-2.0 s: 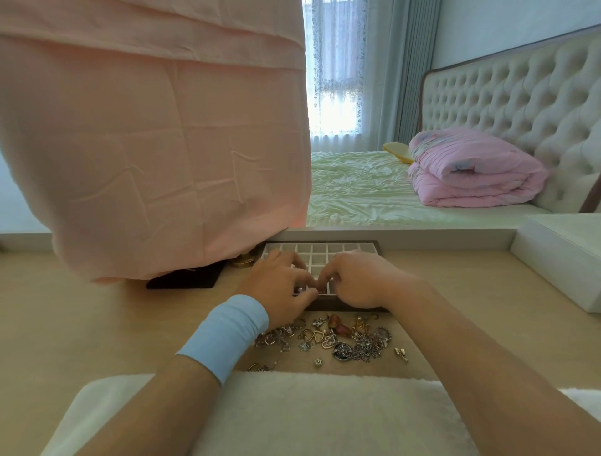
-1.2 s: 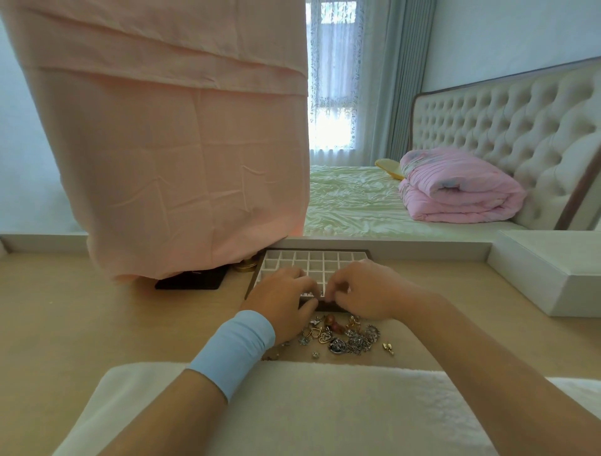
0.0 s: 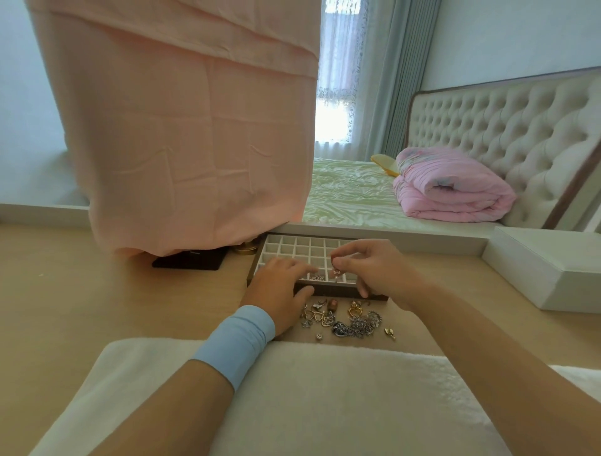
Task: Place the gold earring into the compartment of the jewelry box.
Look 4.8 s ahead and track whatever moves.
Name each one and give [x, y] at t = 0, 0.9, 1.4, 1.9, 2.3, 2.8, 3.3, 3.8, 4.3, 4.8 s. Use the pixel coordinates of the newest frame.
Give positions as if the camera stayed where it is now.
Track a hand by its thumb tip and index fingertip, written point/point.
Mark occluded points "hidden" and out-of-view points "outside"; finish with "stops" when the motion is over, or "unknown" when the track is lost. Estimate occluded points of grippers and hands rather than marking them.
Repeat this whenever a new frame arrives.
left hand: [312, 282]/[319, 263] [327, 287]/[329, 269] [327, 266]/[328, 270] [333, 276]/[338, 271] [319, 273]/[329, 271] [327, 255]/[328, 251] [316, 243]/[319, 247] stops
right hand: [334, 260]/[331, 259] [329, 269]/[333, 273] [337, 264]/[335, 275] [345, 267]/[332, 278] [335, 308]/[324, 297] [325, 265]/[325, 256] [334, 273]/[329, 272] [333, 269]/[329, 273] [330, 274]/[338, 271] [331, 273]/[335, 270]

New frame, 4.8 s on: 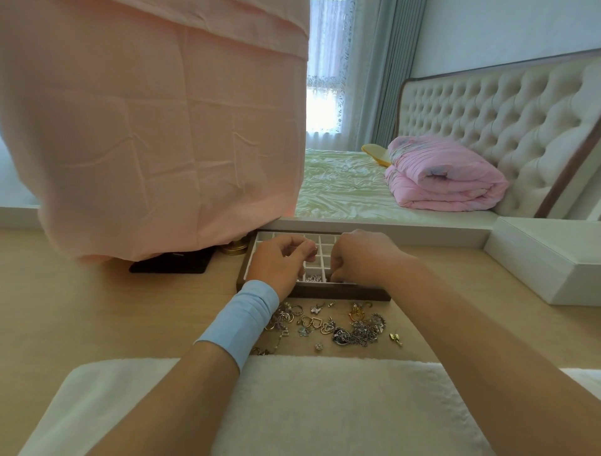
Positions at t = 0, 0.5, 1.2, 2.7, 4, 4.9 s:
gold hoop earring: [357, 312] [357, 312] [357, 312] [357, 313] [329, 294] [324, 281]
left hand: [310, 241]/[315, 246] [326, 237]/[321, 243] [323, 273]/[328, 277] [345, 292]/[344, 292] [335, 289]/[333, 287] [321, 273]/[322, 275]
right hand: [328, 273]/[332, 270] [324, 251]/[320, 247] [331, 275]/[329, 274] [354, 302]/[346, 295] [342, 299]/[326, 286] [337, 286]/[334, 281]

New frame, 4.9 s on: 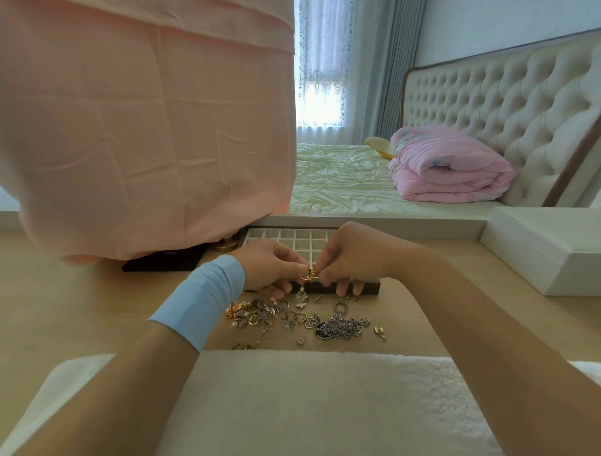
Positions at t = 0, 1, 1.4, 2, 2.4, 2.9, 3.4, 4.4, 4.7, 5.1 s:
gold hoop earring: [308, 275] [299, 265] [292, 262] [298, 253] [292, 257] [328, 252] hidden hidden hidden hidden
silver earring: [300, 305] [300, 305] [300, 305] [300, 305] [300, 305] [300, 305] hidden hidden hidden [311, 287]
left hand: [305, 268]/[306, 270] [300, 258]/[297, 260] [295, 252]/[291, 253] [300, 246]/[296, 248] [292, 251]/[293, 250] [332, 244]/[330, 244] [333, 269]/[335, 265] [308, 302]/[310, 300] [310, 301]/[309, 296] [309, 282]/[302, 277]
right hand: [321, 280]/[318, 276] [307, 268]/[311, 267] [310, 290]/[313, 289] [301, 254]/[314, 257] [315, 297]/[320, 297] [333, 251]/[332, 249] [337, 266]/[334, 268] [318, 314]/[311, 303] [314, 308]/[311, 306] [305, 273]/[309, 275]

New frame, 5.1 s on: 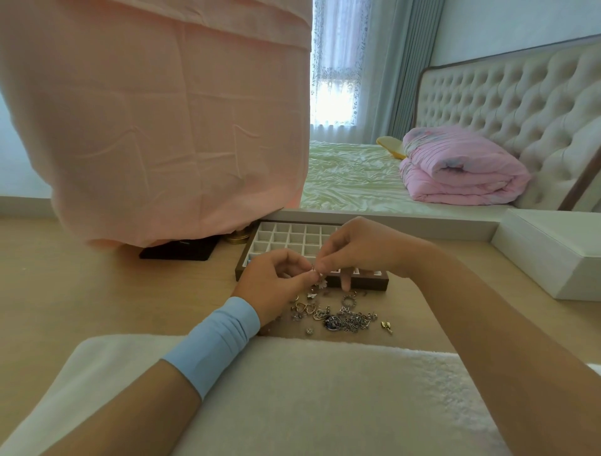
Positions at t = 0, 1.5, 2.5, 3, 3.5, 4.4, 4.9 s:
silver earring: [320, 280] [315, 291] [353, 276] [369, 269] hidden hidden hidden
left hand: [319, 275]/[312, 270] [314, 292]/[312, 290] [344, 241]/[344, 240] [354, 263]/[359, 263] [371, 279]/[373, 266] [330, 294]/[335, 292] [322, 268]/[318, 256]
right hand: [315, 266]/[319, 268] [320, 290]/[314, 285] [348, 246]/[344, 241] [368, 265]/[365, 265] [391, 251]/[365, 265] [349, 304]/[339, 294] [313, 265]/[322, 263]

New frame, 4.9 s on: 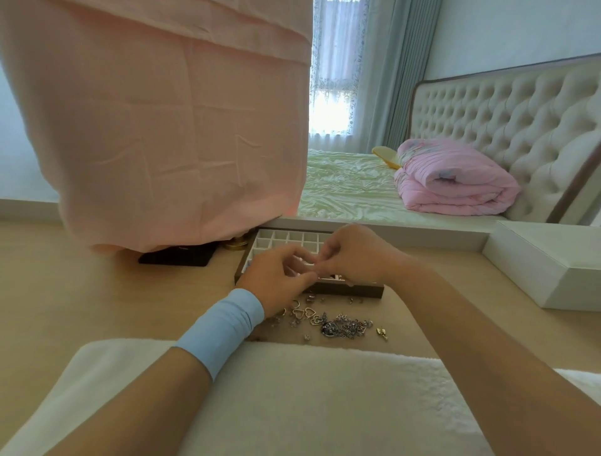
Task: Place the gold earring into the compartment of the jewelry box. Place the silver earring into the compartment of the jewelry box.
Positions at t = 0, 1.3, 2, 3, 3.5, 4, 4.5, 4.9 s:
chunky gold earring: [242, 304] [242, 304] [245, 308] [260, 240] [261, 231] [276, 254] stops
left hand: [319, 275]/[316, 263] [248, 260]/[256, 248] [232, 249]/[244, 251] [249, 231]/[255, 230] [255, 228]/[256, 223] [262, 246]/[270, 237] [270, 252]/[274, 252] [267, 252]/[274, 247]
right hand: [311, 273]/[319, 271] [254, 251]/[266, 262] [239, 305]/[232, 302] [260, 235]/[258, 232] [267, 232]/[262, 233] [278, 248]/[274, 249] [276, 252]/[274, 254] [280, 247]/[273, 250]

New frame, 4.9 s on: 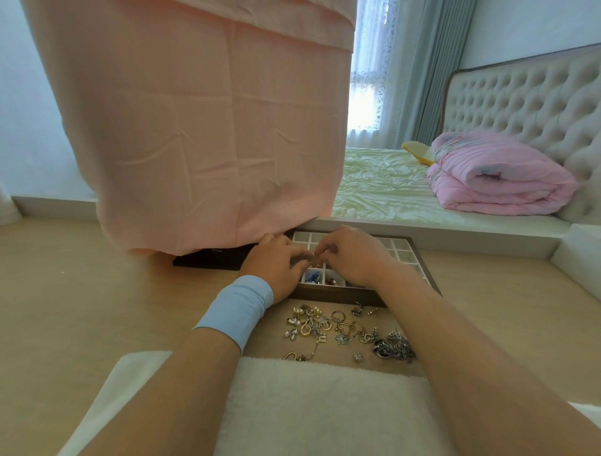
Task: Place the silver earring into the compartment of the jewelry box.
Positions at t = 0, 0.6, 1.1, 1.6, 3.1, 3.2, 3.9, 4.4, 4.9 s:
small pearl earring: [292, 321] [292, 321] [292, 321] [291, 322] [313, 226] [311, 227] [324, 250] [332, 264] [332, 266]
left hand: [308, 257]/[314, 251] [293, 287]/[291, 288] [288, 317]/[291, 312] [285, 321]/[288, 314] [310, 228]/[309, 223] [308, 227]/[307, 225] [309, 225]/[308, 229] [317, 268]/[320, 255] [313, 267]/[316, 259]
right hand: [321, 251]/[313, 255] [304, 297]/[297, 289] [295, 303]/[293, 306] [296, 329]/[293, 319] [316, 228]/[307, 216] [314, 228]/[309, 219] [313, 229]/[309, 224] [332, 257]/[332, 260] [322, 257]/[326, 252]

